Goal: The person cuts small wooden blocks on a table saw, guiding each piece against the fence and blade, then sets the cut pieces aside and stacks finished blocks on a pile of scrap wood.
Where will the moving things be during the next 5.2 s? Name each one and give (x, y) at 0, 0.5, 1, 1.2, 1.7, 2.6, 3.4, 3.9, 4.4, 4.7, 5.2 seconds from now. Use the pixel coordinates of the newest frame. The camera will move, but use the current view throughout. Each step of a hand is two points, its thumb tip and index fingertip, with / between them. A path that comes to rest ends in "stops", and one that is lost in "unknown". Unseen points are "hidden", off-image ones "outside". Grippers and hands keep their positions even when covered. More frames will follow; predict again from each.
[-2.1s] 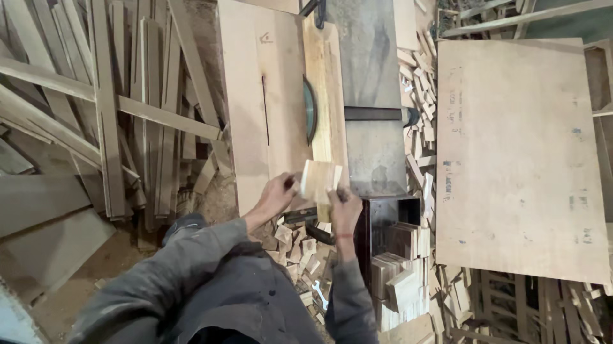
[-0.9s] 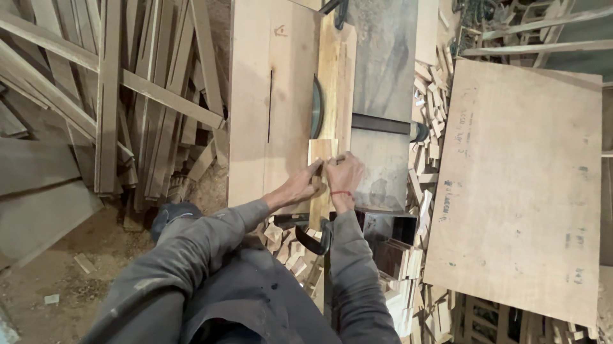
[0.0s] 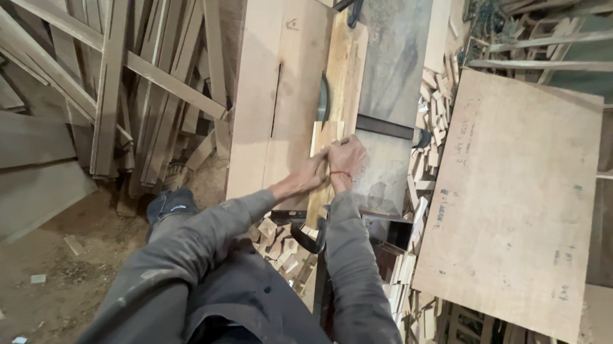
small tan wooden block: (328, 136) (327, 129) (331, 122) (331, 118) (341, 92) (293, 151) (313, 199) (325, 162) (327, 153) (327, 145) (328, 135)
left hand: (327, 174)/(330, 143) (331, 172)/(332, 138) (330, 161)/(337, 133) (329, 161)/(336, 129) (311, 194)/(318, 177) (285, 154)/(278, 146) (290, 184)/(290, 168) (315, 194)/(321, 176) (323, 196)/(321, 165) (331, 184)/(332, 151) (337, 168)/(333, 139)
right hand: (337, 140)/(341, 142) (338, 131)/(342, 133) (337, 125)/(342, 127) (339, 120)/(343, 121) (342, 91)/(348, 93) (319, 215)/(326, 201) (323, 205)/(331, 195) (331, 170)/(338, 169) (331, 159)/(338, 160) (333, 149)/(340, 148) (335, 139)/(341, 138)

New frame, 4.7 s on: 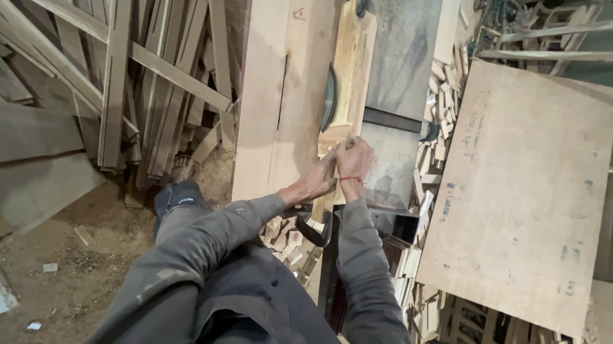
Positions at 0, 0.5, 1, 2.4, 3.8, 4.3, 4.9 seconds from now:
small tan wooden block: (334, 138) (335, 128) (335, 123) (311, 153) (330, 167) (332, 149) (334, 132)
left hand: (337, 178)/(339, 144) (343, 161)/(340, 132) (346, 164)/(342, 134) (300, 171)/(301, 159) (323, 194)/(330, 163) (332, 192)/(335, 155) (334, 171)/(338, 136)
right hand: (340, 143)/(347, 141) (342, 132)/(349, 131) (342, 126)/(349, 127) (323, 230)/(329, 218) (334, 174)/(342, 176) (339, 155)/(345, 156) (342, 134)/(350, 135)

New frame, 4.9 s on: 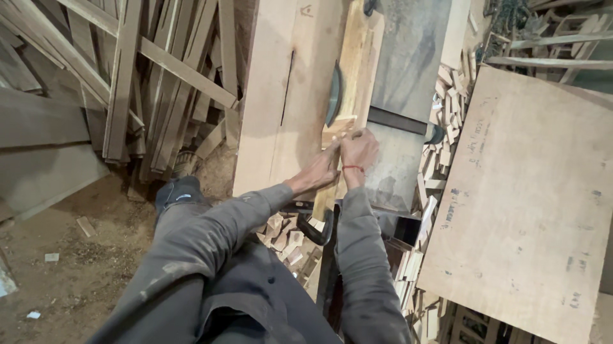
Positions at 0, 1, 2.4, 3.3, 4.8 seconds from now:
small tan wooden block: (338, 129) (340, 119) (319, 305) hidden hidden
pale square wooden block: hidden hidden hidden (369, 275) (332, 162)
left hand: (336, 169)/(342, 134) (346, 162)/(343, 123) (279, 264)/(295, 256) (336, 260)/(338, 248) (321, 187)/(328, 159)
right hand: (346, 132)/(354, 133) (346, 118)/(355, 120) (307, 309)/(306, 309) (386, 298)/(375, 264) (336, 172)/(344, 173)

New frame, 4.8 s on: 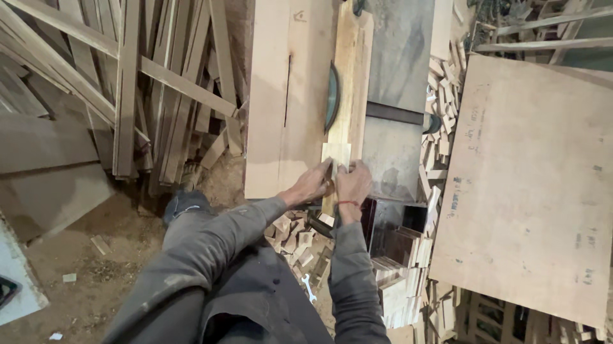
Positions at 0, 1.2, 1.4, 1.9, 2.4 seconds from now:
pale square wooden block: (336, 157) (338, 127) (338, 124) (339, 115) (339, 105)
left hand: (329, 181)/(332, 154) (339, 152)/(338, 125) (341, 159)/(339, 129) (344, 158)/(344, 126) (344, 159)/(345, 126)
right hand: (342, 166)/(349, 166) (345, 135)/(353, 136) (346, 131)/(353, 132) (345, 118)/(354, 120) (347, 106)/(355, 108)

